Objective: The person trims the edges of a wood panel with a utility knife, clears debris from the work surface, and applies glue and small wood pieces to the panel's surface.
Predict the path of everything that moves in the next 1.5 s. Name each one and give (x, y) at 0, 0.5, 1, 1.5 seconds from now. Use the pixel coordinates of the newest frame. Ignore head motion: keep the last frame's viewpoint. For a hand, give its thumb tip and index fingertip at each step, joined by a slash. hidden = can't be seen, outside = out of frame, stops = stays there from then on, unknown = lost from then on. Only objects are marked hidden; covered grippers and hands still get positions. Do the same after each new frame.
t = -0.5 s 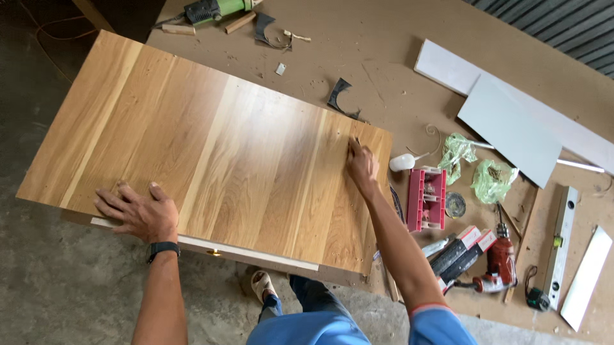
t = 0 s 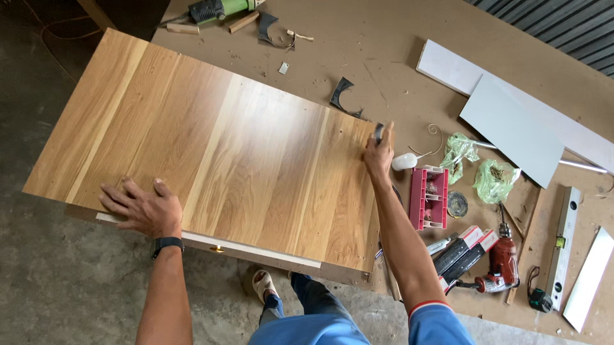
small dark utility knife blade: (379, 131) (352, 150) (343, 161) hidden
right hand: (373, 136)/(387, 122) (350, 154)/(355, 139) (346, 161)/(351, 144) (343, 207)/(347, 187)

